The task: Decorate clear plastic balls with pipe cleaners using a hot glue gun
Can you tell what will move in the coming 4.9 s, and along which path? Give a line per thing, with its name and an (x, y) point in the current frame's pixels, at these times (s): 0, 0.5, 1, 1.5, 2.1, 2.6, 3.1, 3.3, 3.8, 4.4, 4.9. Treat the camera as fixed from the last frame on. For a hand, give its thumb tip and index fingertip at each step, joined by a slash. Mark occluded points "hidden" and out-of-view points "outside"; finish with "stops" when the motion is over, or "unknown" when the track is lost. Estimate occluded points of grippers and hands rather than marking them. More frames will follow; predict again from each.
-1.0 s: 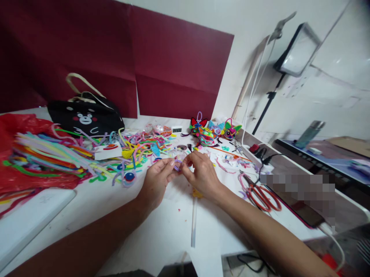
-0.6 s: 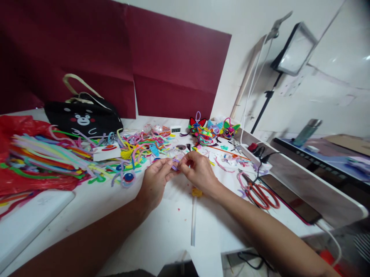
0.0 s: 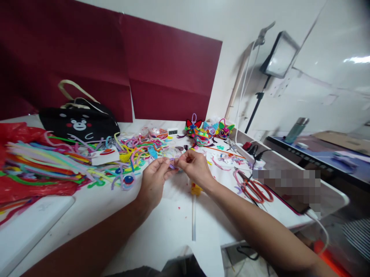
clear plastic ball with purple pipe cleaners: (173, 159) (172, 158) (171, 160) (172, 159) (175, 160) (177, 159) (182, 160) stops
left hand: (173, 160)/(170, 161) (172, 160)/(170, 161) (171, 159)/(169, 162) (172, 159)/(169, 161) (165, 159)/(166, 159) (164, 159)/(166, 158) (167, 162)/(171, 160) stops
right hand: (177, 161)/(180, 163) (174, 160)/(180, 161) (172, 161)/(177, 162) (172, 160)/(179, 163) (190, 163)/(187, 162) (189, 164)/(190, 150) (193, 161)/(191, 156) (194, 163)/(192, 156) (195, 163)/(193, 155) (186, 176)/(187, 154) (187, 175)/(187, 155)

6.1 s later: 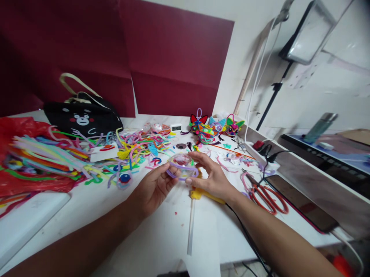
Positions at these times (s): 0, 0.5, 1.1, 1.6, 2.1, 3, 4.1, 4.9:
left hand: (168, 166)/(171, 165) (169, 166)/(172, 165) (168, 167)/(169, 166) (168, 166)/(169, 165) (166, 166)/(170, 165) (183, 175)/(183, 170) (182, 172)/(179, 168) (185, 175)/(183, 171)
right hand: (185, 181)/(187, 155) (185, 182)/(187, 156) (184, 183)/(187, 157) (185, 183)/(187, 157) (184, 183)/(187, 157) (185, 178)/(189, 155) (191, 172)/(185, 166) (191, 173)/(182, 170)

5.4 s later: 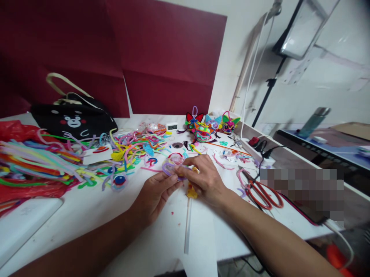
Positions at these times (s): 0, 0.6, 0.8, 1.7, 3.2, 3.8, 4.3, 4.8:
clear plastic ball with purple pipe cleaners: (175, 167) (174, 167) (175, 167) (177, 169) (174, 166) (175, 165) (174, 161) (181, 147)
left hand: (179, 175)/(180, 169) (180, 176)/(180, 172) (180, 176)/(179, 174) (182, 175)/(181, 172) (164, 166)/(171, 163) (165, 166)/(167, 164) (161, 165)/(163, 159) (173, 153)/(172, 149)
right hand: (188, 173)/(176, 170) (186, 175)/(175, 170) (187, 175)/(175, 170) (185, 172)/(177, 170) (180, 183)/(177, 171) (181, 181)/(177, 170) (179, 176)/(176, 166) (191, 159)/(186, 152)

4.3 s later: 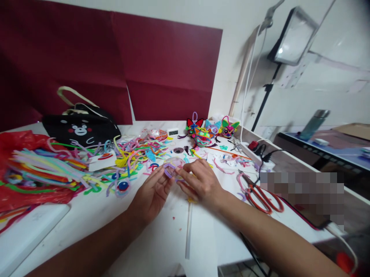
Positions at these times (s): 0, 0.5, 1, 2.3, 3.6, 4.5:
clear plastic ball with purple pipe cleaners: (175, 167) (181, 154) (182, 156) (174, 152) (174, 154) (174, 150)
yellow hot glue gun: (191, 199) (191, 199) (191, 199) (196, 189) (193, 165) (201, 161)
left hand: (163, 170)/(164, 165) (174, 158)/(173, 155) (177, 158)/(178, 157) (171, 154)/(168, 155) (173, 156)/(169, 156) (173, 153)/(172, 155)
right hand: (179, 182)/(176, 172) (191, 164)/(186, 158) (193, 166)/(186, 161) (201, 199)/(202, 191) (197, 172)/(196, 163) (200, 168)/(198, 165)

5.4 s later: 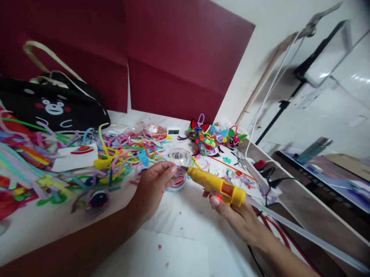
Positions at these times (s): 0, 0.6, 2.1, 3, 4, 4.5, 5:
right hand: (212, 199)/(204, 200) (212, 200)/(206, 204) (214, 194)/(211, 200) (214, 191)/(214, 203) (214, 190)/(219, 205) (214, 193)/(217, 204) (209, 201)/(210, 201)

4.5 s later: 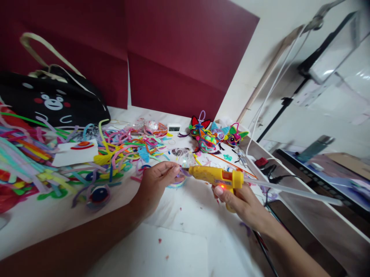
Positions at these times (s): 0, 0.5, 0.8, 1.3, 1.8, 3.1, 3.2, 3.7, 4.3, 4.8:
clear plastic ball with purple pipe cleaners: (184, 162) (184, 163) (183, 163) (177, 161) (178, 160) (198, 178) (198, 178) (197, 180) (197, 180) (200, 183)
yellow hot glue gun: (219, 178) (215, 183) (213, 191) (207, 187) (205, 200) (224, 223) stops
left hand: (182, 167)/(181, 168) (181, 166)/(180, 168) (180, 165)/(179, 169) (173, 159)/(170, 160) (168, 157)/(168, 157) (184, 174)/(188, 171) stops
right hand: (215, 189)/(218, 200) (210, 196)/(211, 197) (207, 203)/(212, 196) (210, 196)/(210, 185) (211, 209)/(209, 194) (204, 187)/(207, 173) (203, 187)/(207, 173) (201, 192)/(206, 175) (201, 192)/(205, 173) (197, 202)/(203, 174)

